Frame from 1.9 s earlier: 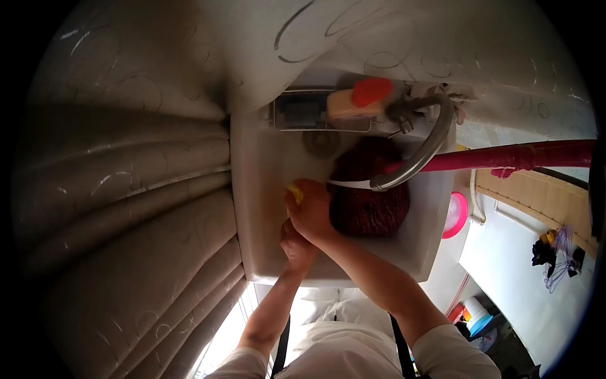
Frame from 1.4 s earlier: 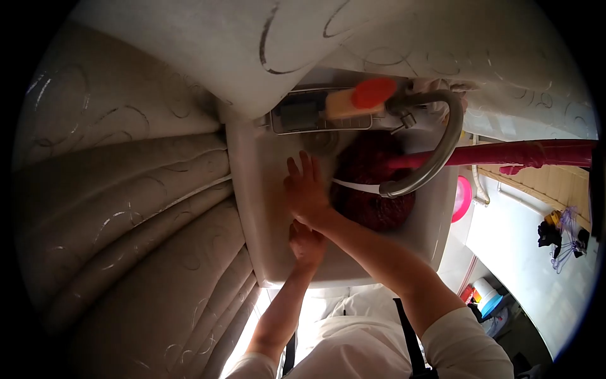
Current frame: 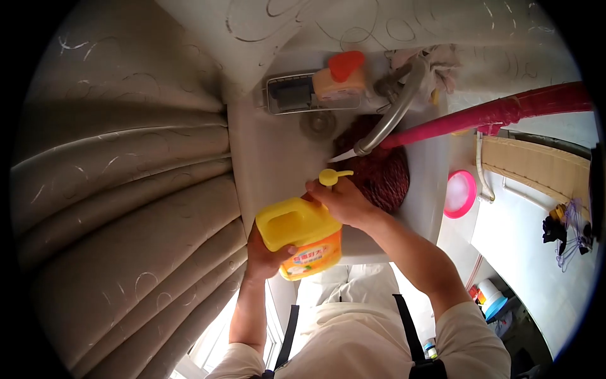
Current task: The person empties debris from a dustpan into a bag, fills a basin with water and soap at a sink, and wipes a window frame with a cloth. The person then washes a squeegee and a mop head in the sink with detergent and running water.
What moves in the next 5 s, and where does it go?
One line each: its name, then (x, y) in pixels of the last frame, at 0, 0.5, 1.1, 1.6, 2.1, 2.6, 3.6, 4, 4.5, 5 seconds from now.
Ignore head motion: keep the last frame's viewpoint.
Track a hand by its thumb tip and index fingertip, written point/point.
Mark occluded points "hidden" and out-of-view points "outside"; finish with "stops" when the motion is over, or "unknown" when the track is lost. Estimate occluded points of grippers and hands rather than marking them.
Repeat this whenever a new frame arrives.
yellow detergent jug: (301, 237) (295, 231) (307, 233) (303, 236) (298, 233) (298, 228) (307, 232) (343, 239) (469, 274) (539, 230)
yellow pump dispenser with tube: (329, 179) (321, 184) (354, 175) (363, 172) (366, 172) (349, 196) (332, 201) (368, 202) (482, 267) (527, 237)
left hand: (297, 245)/(285, 212) (290, 242)/(279, 210) (295, 244)/(291, 211) (293, 234)/(289, 213) (293, 239)/(286, 214) (309, 258)/(281, 226) (305, 257)/(277, 224) (337, 259)/(308, 231) (454, 297)/(466, 267) (490, 262)/(501, 239)
right hand: (306, 190)/(313, 199) (324, 207)/(324, 178) (349, 190)/(344, 167) (366, 174)/(357, 165) (367, 175)/(358, 164) (333, 219)/(330, 200) (326, 219)/(325, 189) (359, 216)/(366, 183) (480, 311)/(487, 289) (515, 249)/(517, 240)

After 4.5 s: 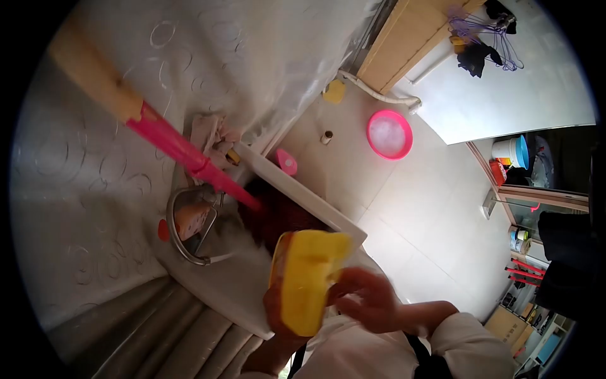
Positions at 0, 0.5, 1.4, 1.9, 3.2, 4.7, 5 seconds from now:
yellow detergent jug: (305, 280) (404, 120) (290, 145) (287, 145) hidden hidden hidden
yellow pump dispenser with tube: (339, 249) (424, 126) hidden hidden hidden hidden hidden
left hand: (325, 297)/(296, 277) (396, 202)/(380, 178) (317, 255)/(297, 254) (253, 245)/(245, 241) (230, 247)/(233, 242) (221, 240)/(226, 237) (225, 244)/(227, 245)
right hand: (333, 304)/(333, 278) (415, 157)/(416, 143) (293, 155)/(295, 148) (357, 158)/(356, 153) (230, 242)/(231, 239) (236, 245)/(238, 244) (223, 200)/(234, 156)

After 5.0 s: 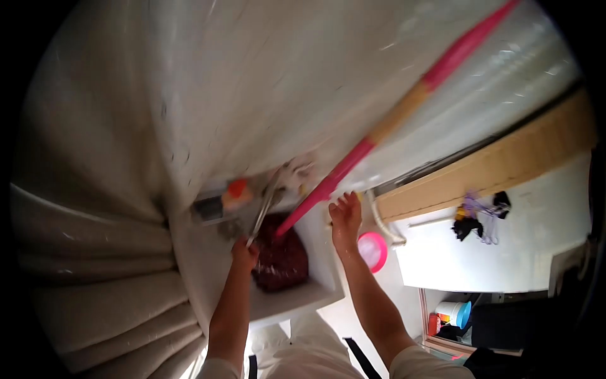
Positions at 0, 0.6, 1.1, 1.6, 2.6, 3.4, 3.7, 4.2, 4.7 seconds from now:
red mop with pink and wooden handle: (327, 187) (365, 280) outside (328, 323) (334, 336) (309, 313) (329, 325) (342, 336) (344, 337)
peach soap bottle with orange pump: (237, 196) (237, 196) (237, 196) (237, 196) (237, 196) (225, 252) (227, 249) (243, 195) (241, 184)
left hand: (243, 236)/(246, 238) (247, 259)/(256, 260) (307, 279)/(307, 280) (273, 266)/(278, 269) (292, 273)/(298, 276) (232, 267)/(230, 269) (225, 265)/(230, 264) (231, 190)/(237, 187) (219, 185)/(232, 188)
right hand: (328, 207)/(350, 192) (391, 261)/(401, 247) unknown

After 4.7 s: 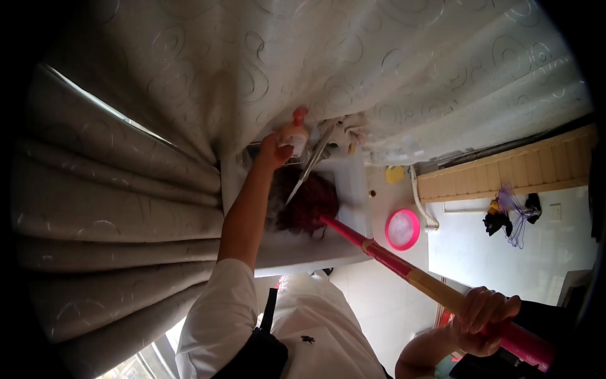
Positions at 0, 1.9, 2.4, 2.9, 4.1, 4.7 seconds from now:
red mop with pink and wooden handle: (374, 250) (367, 310) (369, 310) (371, 311) (340, 250) (357, 295)
left hand: (275, 134)/(285, 139) (300, 219)/(309, 221) unknown

